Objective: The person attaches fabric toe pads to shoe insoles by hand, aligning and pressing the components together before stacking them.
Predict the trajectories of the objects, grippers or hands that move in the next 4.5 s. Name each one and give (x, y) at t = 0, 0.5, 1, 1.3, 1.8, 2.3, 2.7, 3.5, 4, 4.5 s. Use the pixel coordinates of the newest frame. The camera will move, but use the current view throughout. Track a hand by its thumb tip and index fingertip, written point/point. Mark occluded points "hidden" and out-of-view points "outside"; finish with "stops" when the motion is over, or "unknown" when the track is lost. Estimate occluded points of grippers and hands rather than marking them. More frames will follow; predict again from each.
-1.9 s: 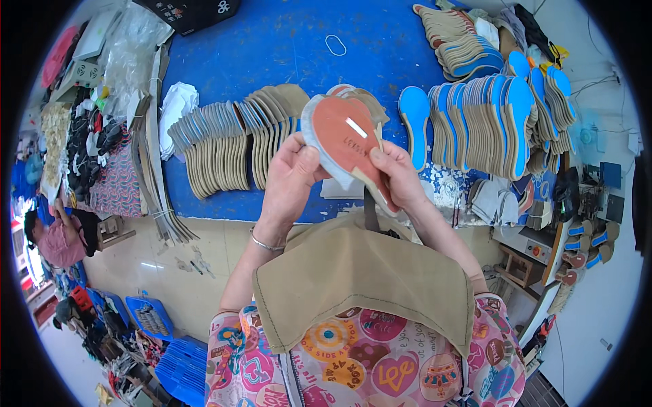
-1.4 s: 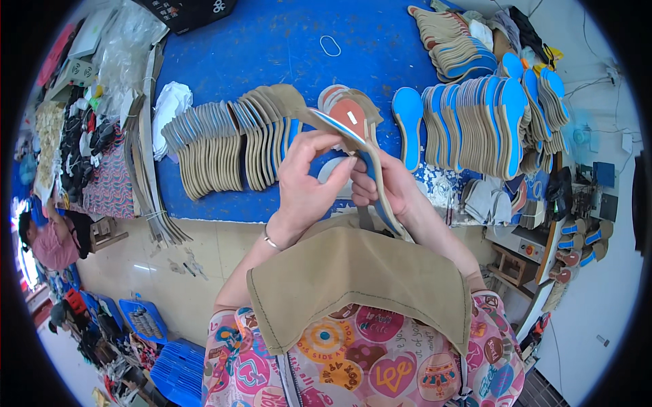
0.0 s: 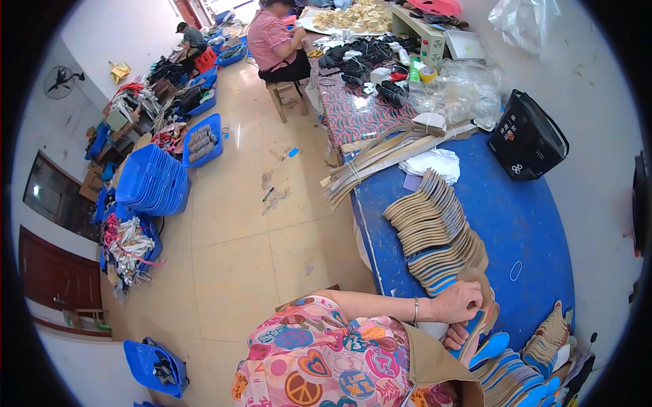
red and blue insole: (479, 328) (464, 329) (460, 328) (460, 329) (467, 321) (489, 338) (480, 334) (470, 308) (501, 348) (444, 307)
gray fabric toe pad: (477, 283) (471, 280) (463, 276) (463, 275) (467, 285) (446, 263) (459, 295) (462, 312) (449, 251) (465, 253)
tan fabric toe pad: hidden hidden hidden hidden hidden hidden hidden (435, 326) (483, 338) hidden
left hand: (475, 307)/(474, 306) (472, 308)/(469, 306) (470, 304)/(466, 304) (470, 302)/(466, 303) (456, 296)/(455, 294) (422, 259)/(435, 254) (438, 284)/(437, 282) (444, 316)/(445, 313) (435, 240)/(437, 241) (456, 286)/(462, 304)
right hand: (473, 314)/(458, 313) (482, 317)/(472, 308) (475, 307)/(472, 304) (476, 305)/(473, 302) (476, 319)/(472, 322) (494, 346)/(491, 328) (476, 338)/(490, 331) (456, 321)/(469, 309) (491, 347)/(500, 343) (444, 326)/(467, 311)

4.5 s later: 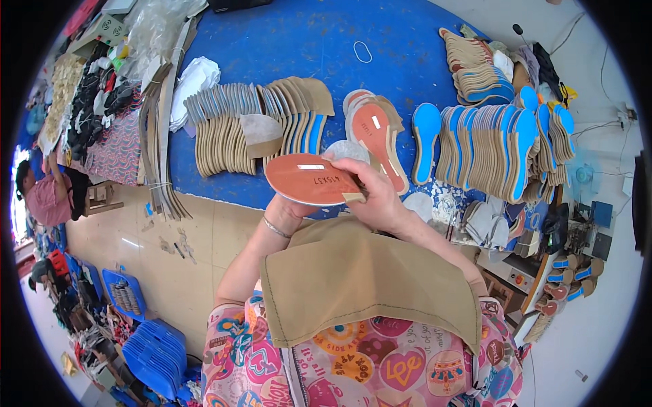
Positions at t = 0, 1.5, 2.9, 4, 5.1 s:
red and blue insole: (318, 183) (327, 158) (321, 164) (386, 136) (386, 136)
red and blue insole: (426, 138) (426, 138) (426, 138) (424, 132) (321, 163)
gray fabric toe pad: (262, 134) (262, 134) (262, 134) (255, 137) (306, 129)
tan fabric toe pad: hidden (291, 144) (287, 166) (389, 99) (389, 99)
left hand: (306, 152)/(334, 154) (258, 155)/(304, 130) (256, 156)/(294, 132) (247, 134)/(250, 123) (265, 161)/(284, 139)
right hand: (343, 195)/(339, 163) (350, 180)/(336, 172) (340, 184)/(343, 187) (415, 155)/(428, 144) (343, 189)/(335, 185)

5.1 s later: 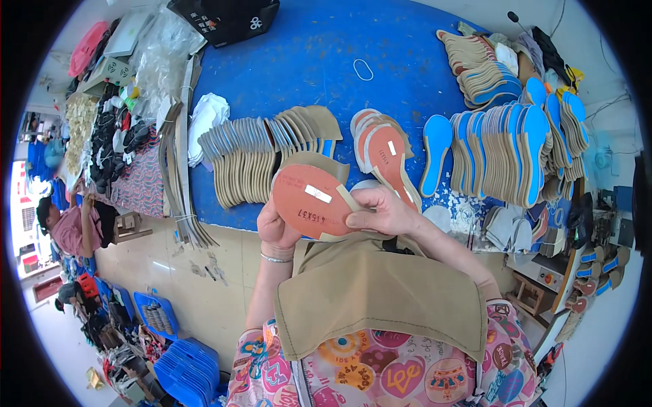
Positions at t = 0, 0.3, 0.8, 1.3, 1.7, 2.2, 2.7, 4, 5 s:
red and blue insole: (318, 203) (320, 204) (324, 198) (388, 161) (404, 153) (431, 138) (435, 137) hidden hidden
gray fabric toe pad: (311, 163) (313, 167) (305, 208) (381, 131) (388, 149) hidden hidden hidden hidden
stack of insoles with toe pads: (383, 151) (383, 151) (383, 151) (383, 151) (387, 153) (407, 143) (405, 136) (325, 139) (352, 151)
bunch of gray toe pads: (365, 186) (365, 186) (365, 186) (365, 186) (365, 186) (365, 186) (365, 186) (365, 186) (375, 199)
left hand: (275, 197)/(290, 176) (271, 196)/(291, 177) (287, 184)/(315, 167) (348, 185)/(350, 178) (373, 173)/(371, 159) (406, 160)/(392, 144) (394, 181)/(407, 146) (334, 177)/(322, 156) (366, 203)/(372, 185)
right hand: (348, 220)/(341, 215) (350, 220)/(345, 214) (355, 204)/(351, 203) (388, 192)/(420, 155) (402, 191)/(419, 161) (425, 178)/(431, 156) (415, 173)/(426, 144) (336, 171)/(327, 159) (375, 189)/(382, 175)

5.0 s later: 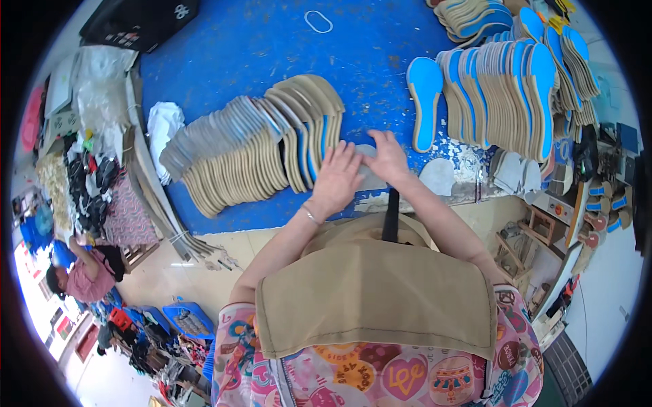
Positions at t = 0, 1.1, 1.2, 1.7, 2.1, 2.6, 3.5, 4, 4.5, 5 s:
bunch of gray toe pads: (367, 169) (379, 178) (380, 179) (383, 180) (368, 183) (382, 184) (345, 172) (349, 174) (350, 176) (368, 166)
red and blue insole: (425, 99) (424, 93) (424, 93) (444, 159) (464, 187) (458, 181) (434, 174) (377, 211) (380, 209) (401, 191)
left hand: (358, 174)/(360, 152) (366, 185)/(364, 173) (366, 185)/(363, 174) (370, 184)/(366, 179) (347, 171)/(359, 163) (384, 209)/(392, 201) (316, 162)/(339, 147) (300, 176)/(335, 157) (307, 171)/(344, 152) (360, 158)/(354, 146)
right hand: (364, 153)/(369, 136) (424, 115)/(432, 101) (425, 115)/(432, 100) (451, 154)/(440, 147) (472, 183)/(452, 176) (462, 177)/(445, 173) (430, 180)/(415, 177) (380, 211)/(364, 203) (384, 202)/(366, 193) (402, 180)/(387, 174)

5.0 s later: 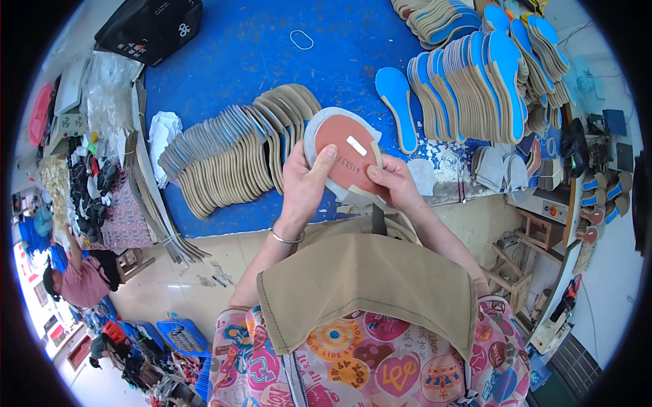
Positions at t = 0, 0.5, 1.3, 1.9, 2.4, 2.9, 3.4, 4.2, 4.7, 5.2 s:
bunch of gray toe pads: (331, 151) (316, 157) (298, 165) (312, 154) (304, 150) (308, 151) (322, 135) (337, 141) (288, 189) (299, 162)
red and blue insole: (351, 158) (363, 154) (345, 103) stops
red and blue insole: (397, 104) (397, 104) (394, 96) (391, 120) (324, 162) (319, 158) (332, 135) (343, 136) (348, 118) (349, 121)
right hand: (369, 168)/(357, 165) (388, 154)/(360, 159) (394, 118)/(408, 103) (403, 128)/(396, 123) (341, 180)/(328, 169) (342, 173)/(332, 168) (363, 150)/(352, 145) (377, 137)/(351, 149) (371, 121)/(380, 115) (399, 119)/(399, 107)

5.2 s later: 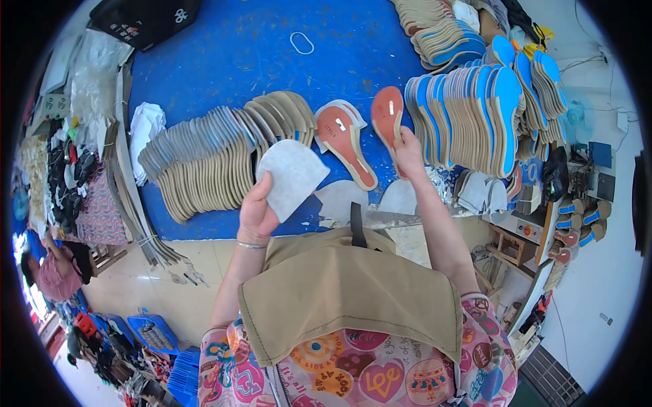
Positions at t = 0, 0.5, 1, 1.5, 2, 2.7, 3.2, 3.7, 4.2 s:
bunch of gray toe pads: (291, 177) (293, 174) (296, 171) (290, 166) (303, 154) (302, 147) (322, 157) (334, 163) (339, 170)
red and blue insole: (390, 126) (312, 190) (317, 186) (313, 188) (328, 173) (321, 168) (348, 169) (351, 164) (353, 167)
right hand: (393, 138)/(394, 126) (329, 208)/(323, 198) (333, 201)/(322, 188) (346, 216)/(335, 214) (337, 189)/(333, 184) (349, 221)/(344, 201) (364, 168)/(348, 166) (373, 164)/(351, 166) (375, 167)/(350, 163)

